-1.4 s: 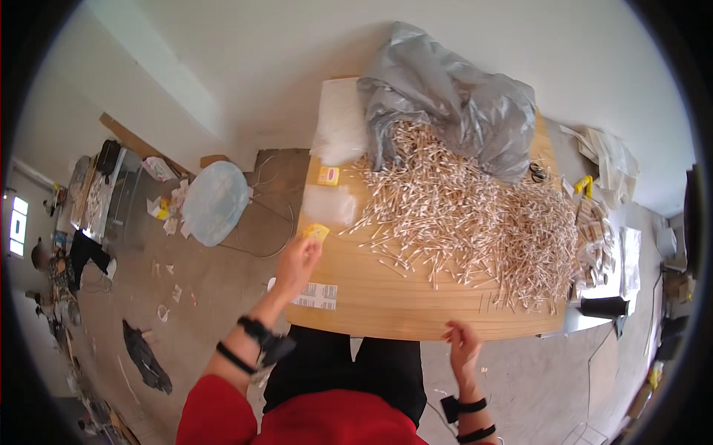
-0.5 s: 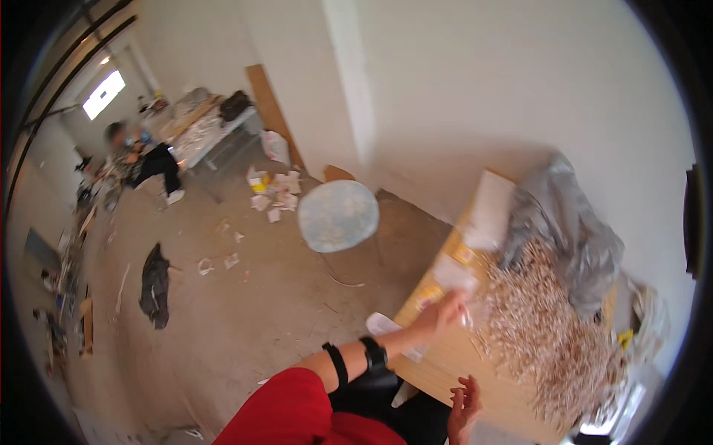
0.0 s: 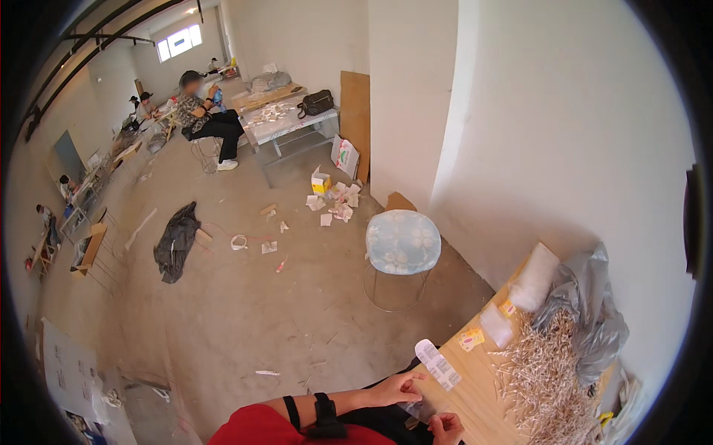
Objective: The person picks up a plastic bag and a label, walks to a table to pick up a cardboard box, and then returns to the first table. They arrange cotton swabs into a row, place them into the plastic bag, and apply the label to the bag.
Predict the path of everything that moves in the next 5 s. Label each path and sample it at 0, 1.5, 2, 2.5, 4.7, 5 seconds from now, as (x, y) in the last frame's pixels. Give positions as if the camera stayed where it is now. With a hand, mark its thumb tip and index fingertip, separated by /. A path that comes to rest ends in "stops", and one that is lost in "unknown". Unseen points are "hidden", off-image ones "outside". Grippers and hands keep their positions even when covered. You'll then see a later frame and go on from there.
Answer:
small clear plastic bag: (420, 409) (415, 414) (417, 407) (418, 405) (474, 373) (474, 373)
left hand: (420, 398)/(427, 379) (416, 414)/(407, 409) (410, 408)/(406, 402) (411, 405)/(412, 393) (349, 396)/(370, 371) (342, 389)/(361, 366)
right hand: (437, 416)/(435, 417) (421, 398)/(421, 414) (417, 400)/(424, 393) (414, 405)/(419, 404) outside outside

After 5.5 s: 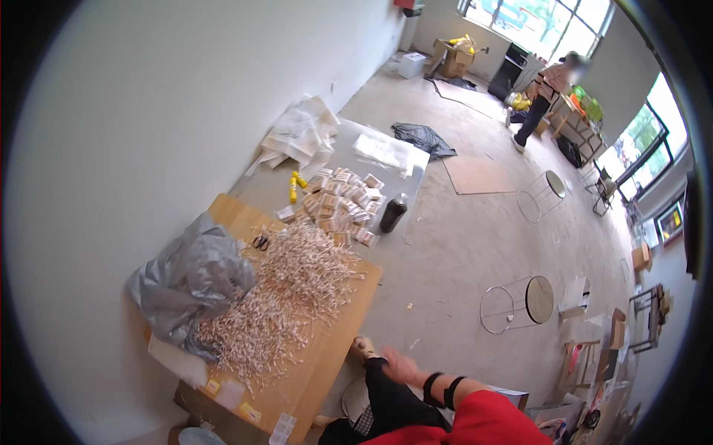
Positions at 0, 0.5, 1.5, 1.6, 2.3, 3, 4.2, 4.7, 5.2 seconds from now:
black thermos bottle: (393, 214) (416, 241) (474, 311) (479, 312) (564, 300) (587, 271) (575, 292) (568, 286) hidden
left hand: outside (320, 400)/(293, 383) (478, 331)/(483, 307) (487, 329)/(492, 306) (571, 310)/(581, 296) (586, 273)/(593, 275) (590, 289)/(601, 289) (588, 287)/(596, 285) unknown
right hand: (385, 365)/(387, 348) (394, 215)/(392, 202) (528, 320)/(535, 314) (535, 319)/(541, 314) (602, 290)/(604, 297) (614, 261)/(622, 256) (656, 290)/(667, 288) unknown

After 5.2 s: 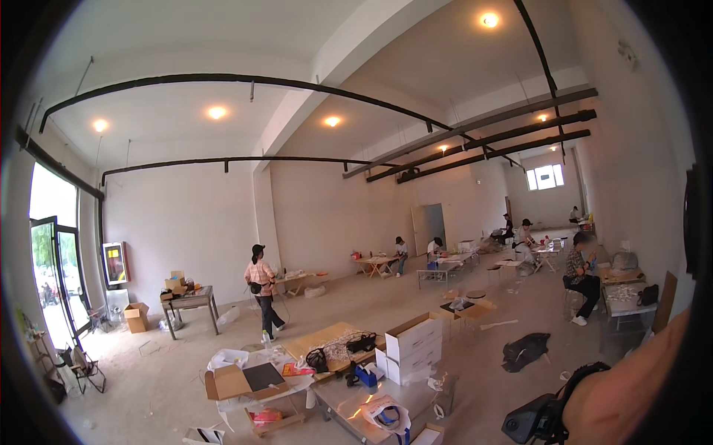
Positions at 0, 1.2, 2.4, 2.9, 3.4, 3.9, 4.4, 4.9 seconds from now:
black thermos bottle: hidden hidden hidden hidden (380, 429) (400, 402) (436, 376) (462, 360)
right hand: (575, 342)/(581, 301) (553, 372)/(567, 344) outside outside unknown

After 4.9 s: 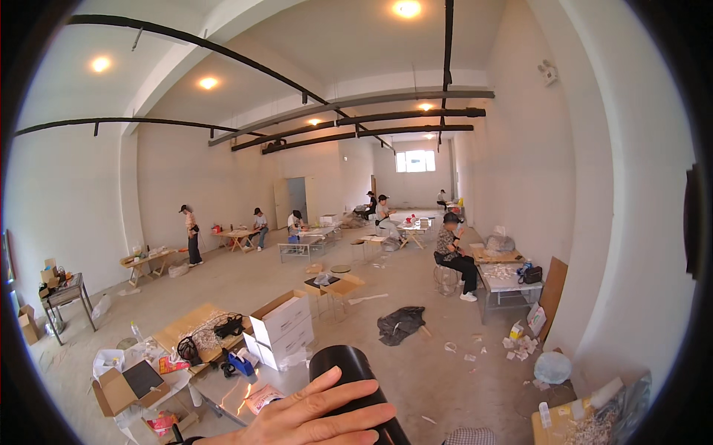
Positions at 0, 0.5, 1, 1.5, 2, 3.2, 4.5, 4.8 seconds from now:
black thermos bottle: (354, 394) (367, 397) (346, 385) (348, 390) (351, 398) (323, 391) (292, 392) (317, 424)
left hand: outside/(372, 436) (371, 444)/(386, 429) (352, 437)/(363, 425) (349, 439)/(360, 425) (348, 441)/(360, 430) (329, 441)/(344, 427) outside/(324, 428) outside/(332, 439)

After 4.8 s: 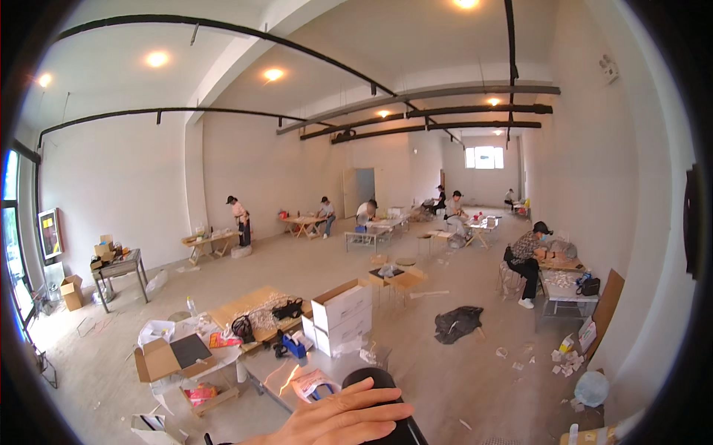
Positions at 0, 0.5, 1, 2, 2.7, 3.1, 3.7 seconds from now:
black thermos bottle: (382, 407) outside outside hidden outside hidden hidden
left hand: outside/(396, 423) outside outside stops

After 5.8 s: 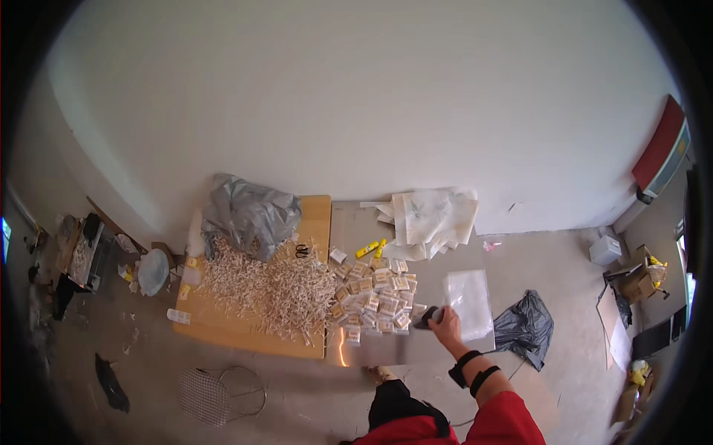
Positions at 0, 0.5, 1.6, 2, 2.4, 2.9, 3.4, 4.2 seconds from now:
black thermos bottle: (431, 318) (430, 273) hidden hidden hidden hidden hidden hidden
right hand: (429, 323)/(442, 312) (433, 278)/(442, 267) (376, 426)/(373, 420) outside outside unknown

